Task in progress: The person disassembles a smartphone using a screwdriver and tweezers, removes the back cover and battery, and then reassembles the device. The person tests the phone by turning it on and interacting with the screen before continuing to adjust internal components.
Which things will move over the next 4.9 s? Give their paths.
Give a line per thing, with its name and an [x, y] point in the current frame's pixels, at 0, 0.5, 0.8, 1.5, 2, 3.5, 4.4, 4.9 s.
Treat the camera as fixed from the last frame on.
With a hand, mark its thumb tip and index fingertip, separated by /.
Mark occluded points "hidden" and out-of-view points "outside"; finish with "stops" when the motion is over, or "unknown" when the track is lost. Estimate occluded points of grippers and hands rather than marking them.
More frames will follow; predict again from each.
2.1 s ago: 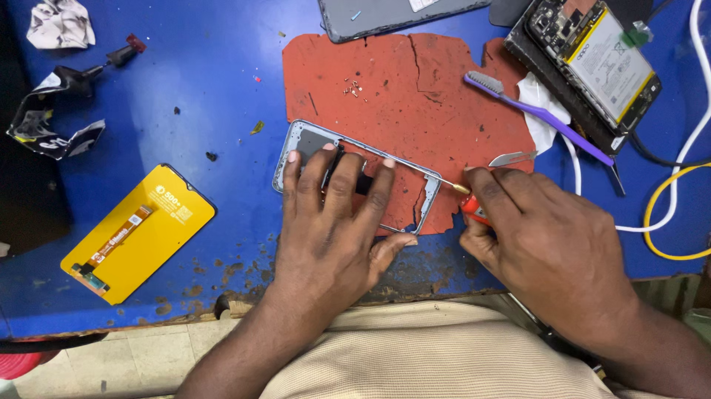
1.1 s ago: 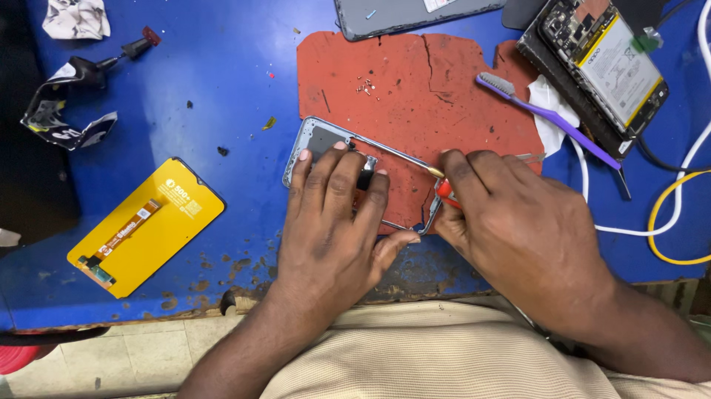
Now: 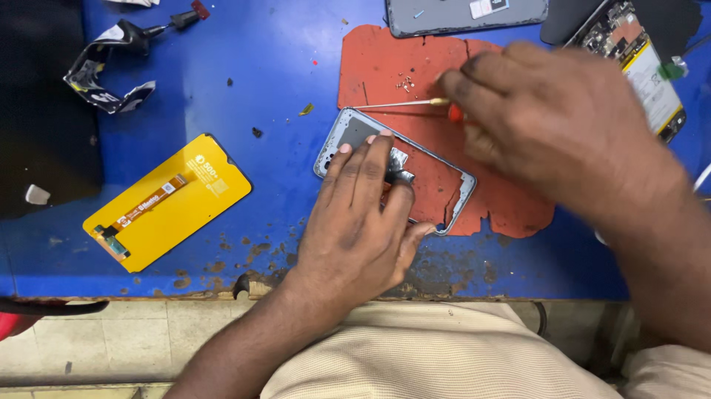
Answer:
light blue phone mid-frame: [397, 172] [391, 173] [387, 170] [386, 170] [401, 163] [454, 153] [456, 150] [458, 148]
red electric screwdriver tool: [458, 113] [409, 43] [356, 64] [569, 26] [603, 214] [495, 246] [483, 252] [480, 253]
left hand: [426, 230]/[394, 196] [433, 232]/[396, 189] [435, 233]/[392, 192] [387, 202]/[382, 165] [329, 192]/[361, 110] [405, 220]/[385, 156] [414, 222]/[390, 159] [413, 222]/[392, 159]
right hand: [464, 128]/[451, 83] [428, 50]/[390, 11] [392, 53]/[346, 37] [544, 74]/[545, 9] [576, 229]/[602, 182] [493, 249]/[490, 211] [488, 259]/[483, 221] [479, 264]/[475, 220]

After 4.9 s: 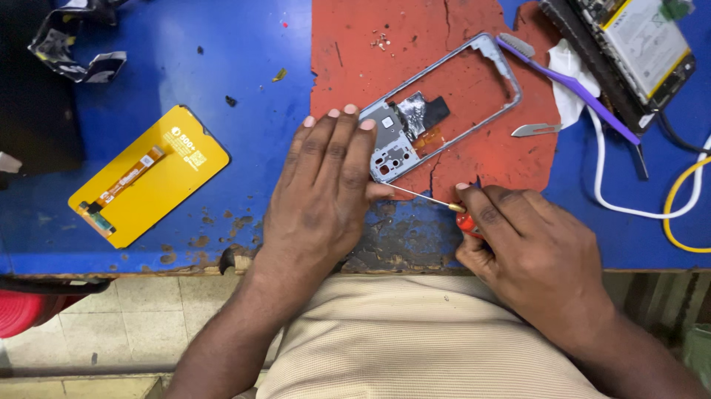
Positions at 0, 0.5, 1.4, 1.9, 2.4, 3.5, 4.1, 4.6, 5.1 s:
light blue phone mid-frame: [437, 109] [450, 109] [450, 99] [450, 98] [448, 98] [453, 102] [453, 101] [448, 112] [384, 30]
red electric screwdriver tool: [470, 224] [580, 186] [594, 173] [600, 172] [615, 167] [595, 181] [586, 187] outside outside
left hand: [397, 192]/[366, 122] [395, 188]/[365, 114] [397, 177]/[367, 103] [397, 174]/[366, 96] [397, 176]/[366, 97] [400, 171]/[370, 95] [400, 172]/[369, 96] [395, 178]/[370, 105] [276, 125]/[301, 95]
right hand: [471, 236]/[463, 189] [559, 194]/[579, 144] [566, 176]/[590, 130] [567, 186]/[601, 135] [584, 173]/[611, 125] [562, 191]/[592, 140] [553, 199]/[577, 147] [697, 124]/outside outside

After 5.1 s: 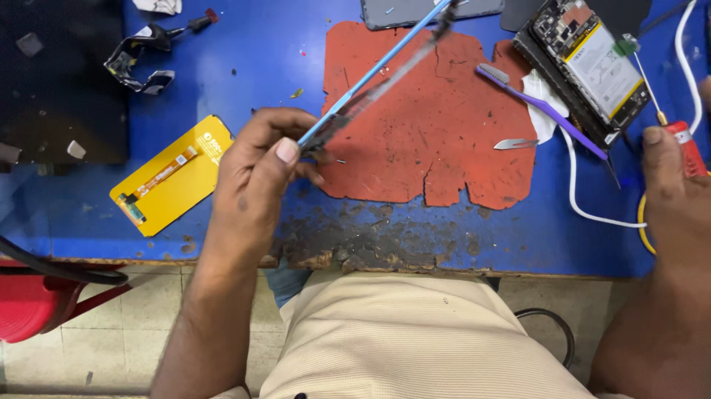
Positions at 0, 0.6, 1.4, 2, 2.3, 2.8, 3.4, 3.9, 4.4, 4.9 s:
light blue phone mid-frame: [378, 75] [402, 144] [295, 93] [340, 113] [397, 126] [409, 131] [407, 130] [416, 136] [418, 139] [411, 136]
red electric screwdriver tool: [687, 153] [660, 169] stops
tiny phone side button: [341, 162] [343, 162] [345, 162] [357, 166] [364, 168] hidden hidden [378, 169] hidden hidden
left hand: [291, 142]/[311, 122] [302, 140]/[329, 163] [251, 133]/[249, 136] [296, 144]/[298, 142] [339, 160]/[336, 146] [352, 167]/[352, 150] [350, 167]/[349, 153] [359, 172]/[356, 156] [364, 175]/[361, 158] [360, 172]/[357, 154]
right hand: [649, 127]/[671, 107] [508, 119]/[481, 85] [369, 175]/[369, 160] [381, 171]/[383, 160] [390, 170]/[391, 158] [401, 176]/[391, 161] [409, 175]/[391, 163] [415, 187]/[400, 174] [415, 189]/[396, 174] [392, 188]/[389, 174]

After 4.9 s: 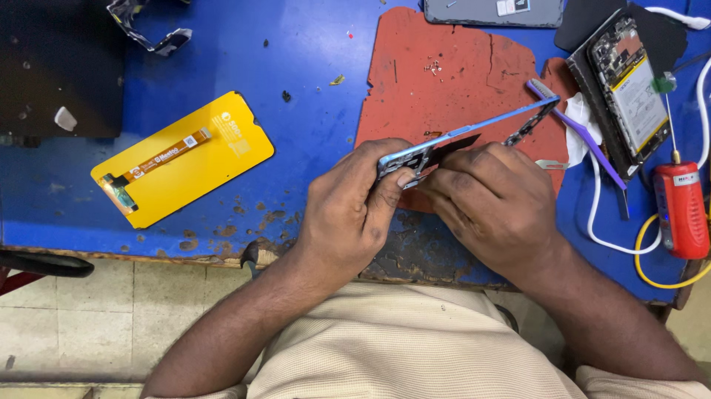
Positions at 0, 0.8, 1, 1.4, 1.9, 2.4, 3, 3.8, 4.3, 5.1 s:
light blue phone mid-frame: [467, 142] [473, 144] [470, 142] [468, 140] [469, 141] [469, 141] [469, 141] [476, 152] [462, 138] [450, 136]
tiny phone side button: hidden [440, 176] hidden hidden hidden hidden hidden hidden [457, 177] hidden
left hand: [407, 172]/[405, 151] [406, 171]/[407, 153] [406, 172]/[407, 154] [404, 173]/[405, 153] [407, 174]/[408, 154] [407, 175]/[408, 154] [402, 171]/[406, 152] [407, 182]/[417, 163] [399, 170]/[397, 153] [395, 161]/[401, 146]
right hand: [426, 191]/[433, 178] [452, 184]/[462, 176] [432, 193]/[447, 182] [424, 193]/[440, 182] [426, 193]/[434, 181] [422, 196]/[433, 182] [439, 177]/[448, 171] [417, 195]/[435, 178] [453, 182]/[469, 176] [427, 194]/[441, 179]

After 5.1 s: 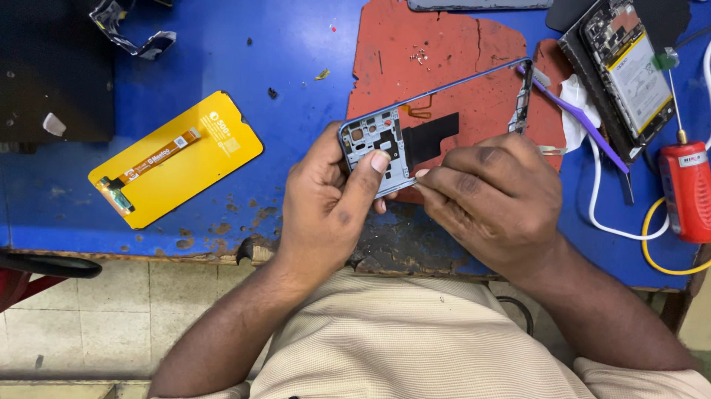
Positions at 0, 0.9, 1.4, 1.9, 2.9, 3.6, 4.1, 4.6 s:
light blue phone mid-frame: [435, 127] [422, 136] [409, 132] [400, 130] [432, 135] [432, 143] [437, 142] [375, 116]
left hand: [380, 155]/[387, 141] [360, 155]/[360, 141] [347, 153]/[344, 141] [346, 148]/[345, 138] [373, 166]/[372, 151] [369, 166]/[369, 151] [370, 163]/[367, 148] [317, 141]/[305, 120]
right hand: [417, 187]/[428, 172] [548, 72]/[558, 65] outside outside [413, 168]/[423, 156] [419, 182]/[417, 173] [455, 167]/[460, 166] [639, 102]/[676, 64]

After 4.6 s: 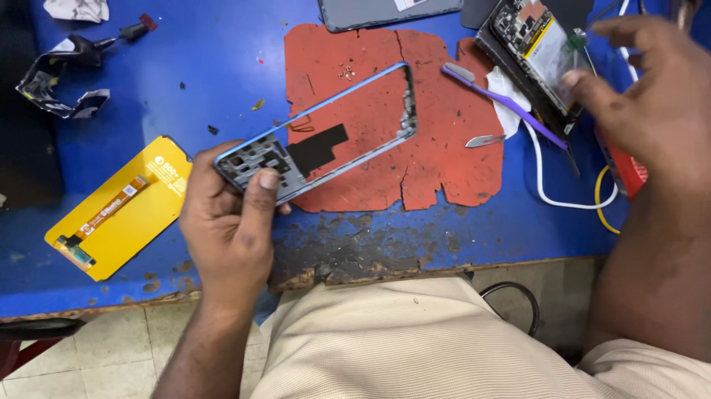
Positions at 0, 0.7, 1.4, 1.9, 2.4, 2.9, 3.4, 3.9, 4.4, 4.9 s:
light blue phone mid-frame: [320, 139] [284, 130] [229, 117] [313, 125] [405, 122] [398, 129] [399, 131] [395, 148] [382, 166] [372, 165]
opened phone body with battery on black block: [542, 55] [548, 63] [420, 148] [377, 176] stops
left hand: [267, 171]/[254, 153] [227, 164]/[214, 159] [172, 162]/[156, 160] [251, 156]/[240, 142] [344, 140]/[333, 113] [358, 137]/[340, 108] [355, 146]/[356, 128] [346, 170]/[377, 156] [347, 177]/[353, 159] [348, 187]/[358, 161]
right hand: [583, 83]/[609, 42] [536, 110]/[572, 61] [445, 193]/[448, 134] [440, 160]/[448, 99] [488, 99]/[460, 81] [477, 120]/[454, 106] [472, 123]/[450, 106] [471, 180]/[442, 134] [411, 211]/[414, 141] [406, 213]/[393, 150]

